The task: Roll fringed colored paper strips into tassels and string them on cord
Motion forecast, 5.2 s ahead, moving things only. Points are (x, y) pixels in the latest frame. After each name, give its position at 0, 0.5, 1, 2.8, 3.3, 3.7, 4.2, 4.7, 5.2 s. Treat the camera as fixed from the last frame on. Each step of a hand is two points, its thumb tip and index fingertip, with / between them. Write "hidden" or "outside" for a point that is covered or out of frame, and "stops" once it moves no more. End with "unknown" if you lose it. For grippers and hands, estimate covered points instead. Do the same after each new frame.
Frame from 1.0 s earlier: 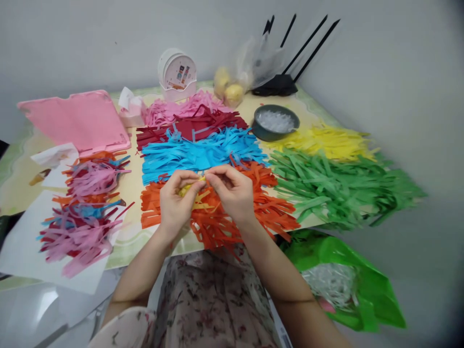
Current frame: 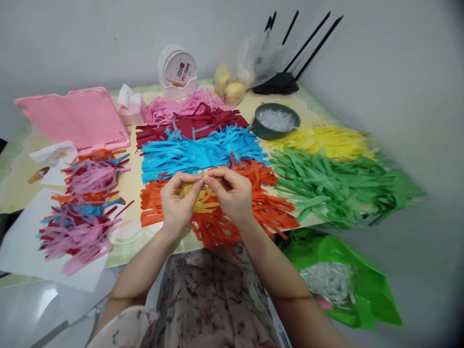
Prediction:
yellow fringed paper tassel: (196, 192) (207, 195) (204, 194) hidden hidden hidden hidden (85, 170) (85, 170)
yellow fringed paper sheet: hidden hidden hidden (337, 129) (333, 125) (350, 126) (354, 117) (312, 134) (238, 164)
left hand: (208, 179)/(202, 182) (215, 181)/(210, 179) (212, 183)/(212, 181) unknown
right hand: (202, 178)/(201, 179) (208, 175)/(213, 175) (212, 178)/(216, 182) (347, 132)/(352, 126) (347, 136)/(341, 138) (352, 127)/(347, 129) (332, 135)/(329, 131) (349, 125)/(351, 123) (246, 164)/(230, 157)

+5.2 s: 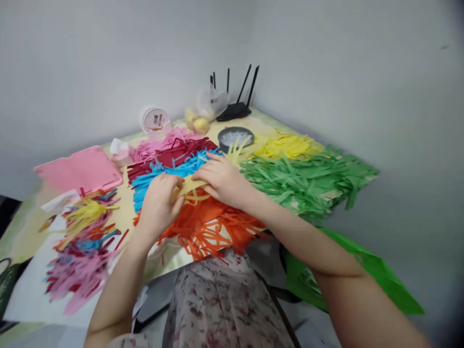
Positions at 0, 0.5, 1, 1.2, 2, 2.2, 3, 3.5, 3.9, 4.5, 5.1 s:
yellow fringed paper sheet: (194, 184) (183, 206) (183, 230) (184, 231) (206, 231) (207, 238) (193, 247) (183, 226) (184, 228) stops
left hand: (180, 194)/(184, 189) (160, 206)/(164, 202) (161, 236)/(171, 216) (174, 231)/(166, 233) (204, 237)/(191, 232) (193, 247)/(172, 253) (184, 255)/(162, 257) (173, 227)/(163, 234) (164, 233)/(170, 232) (171, 236)/(166, 242) (168, 233)/(171, 231)
right hand: (199, 183)/(188, 180) (203, 198)/(189, 196) (211, 214)/(183, 226) (211, 229)/(181, 227) (197, 225)/(200, 221) (209, 232)/(221, 230) (200, 241)/(214, 237) (192, 224)/(200, 222) (201, 222)/(196, 224) (195, 224)/(195, 221) (201, 224)/(195, 226)

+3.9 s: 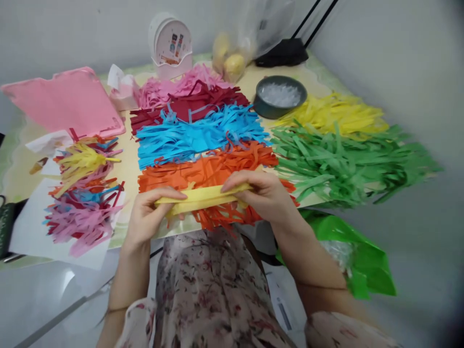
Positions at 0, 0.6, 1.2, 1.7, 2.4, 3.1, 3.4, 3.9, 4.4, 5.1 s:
yellow fringed paper sheet: (203, 197) (202, 199) (201, 200) (203, 197) (207, 198) (207, 207) (211, 194) (199, 182) (183, 151) (183, 167)
left hand: (177, 200)/(183, 199) (185, 204)/(178, 209) (182, 200)/(185, 198) (188, 201)/(184, 196) (190, 199)/(195, 196) (199, 211)/(205, 208) (190, 200)/(197, 199) (183, 183)/(189, 180) (153, 141)/(155, 144) (174, 146)/(170, 152)
right hand: (228, 193)/(221, 195) (219, 195)/(219, 191) (224, 195)/(218, 197) (219, 194)/(213, 188) (226, 195)/(219, 198) (224, 211)/(214, 220) (221, 205)/(207, 194) (191, 194)/(188, 194) (217, 116)/(213, 121) (258, 78)/(254, 85)

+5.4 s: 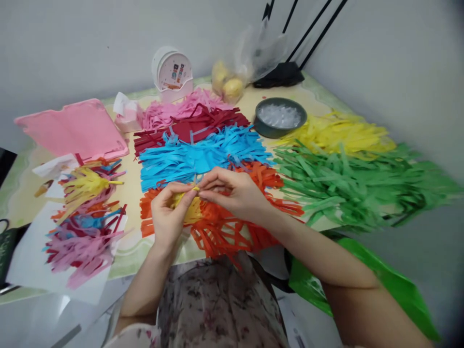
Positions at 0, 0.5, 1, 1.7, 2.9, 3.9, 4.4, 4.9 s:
yellow fringed paper sheet: (188, 204) (187, 220) (190, 228) (190, 231) (191, 232) (33, 280) hidden hidden
small clear plastic fastener: (197, 187) (196, 202) (199, 208) hidden hidden hidden hidden hidden
left hand: (195, 191)/(192, 192) (194, 206)/(191, 205) (196, 211)/(193, 211) (197, 216)/(197, 219) (197, 218)/(190, 211) (72, 263)/(73, 257) unknown
right hand: (198, 198)/(198, 193) (196, 210)/(198, 204) (199, 215)/(201, 211) (200, 216)/(200, 215) (197, 215)/(200, 213) (186, 229)/(182, 223) (308, 186)/(300, 184) (400, 190)/(391, 186)

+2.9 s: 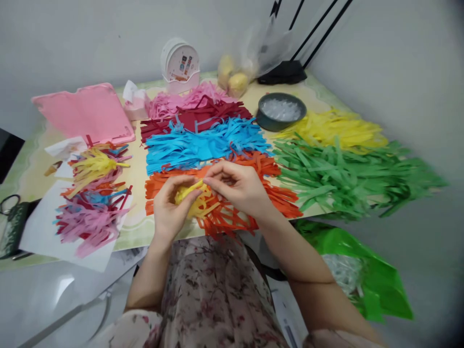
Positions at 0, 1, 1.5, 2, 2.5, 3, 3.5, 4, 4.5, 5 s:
yellow fringed paper sheet: (196, 196) (52, 240) hidden hidden hidden hidden hidden hidden hidden (75, 250)
green fringed paper sheet: hidden hidden hidden (344, 158) (376, 156) (382, 157) (382, 155) (386, 129) (330, 30) (222, 151)
left hand: (201, 188)/(194, 183) (84, 227)/(84, 224) unknown
right hand: (201, 182)/(204, 183) (190, 198)/(186, 193) (302, 164)/(295, 166) (389, 180)/(381, 176) (392, 169)/(378, 172) (397, 165)/(394, 165) (388, 173)/(374, 163) (356, 167)/(361, 158) (451, 150)/(426, 158) (248, 163)/(238, 129)

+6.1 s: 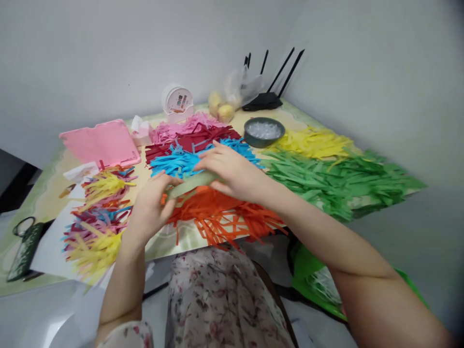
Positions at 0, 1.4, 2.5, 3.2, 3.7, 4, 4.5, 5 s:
green fringed paper sheet: (191, 184) (215, 185) (219, 181) (209, 182) (209, 178) (216, 181) (214, 182) (211, 182)
left hand: (170, 194)/(177, 187) (204, 186)/(192, 195) (218, 192)/(213, 183) (211, 188)/(200, 189) (201, 186)/(193, 174) (209, 183)/(197, 187) (194, 182)/(192, 182) (196, 186)/(188, 189)
right hand: (209, 182)/(198, 174) (224, 181)/(230, 183) (232, 179)/(235, 185) (213, 182)/(212, 182) (231, 177)/(237, 181) (229, 179)/(234, 180) (234, 178)/(229, 179) (230, 182)/(228, 186)

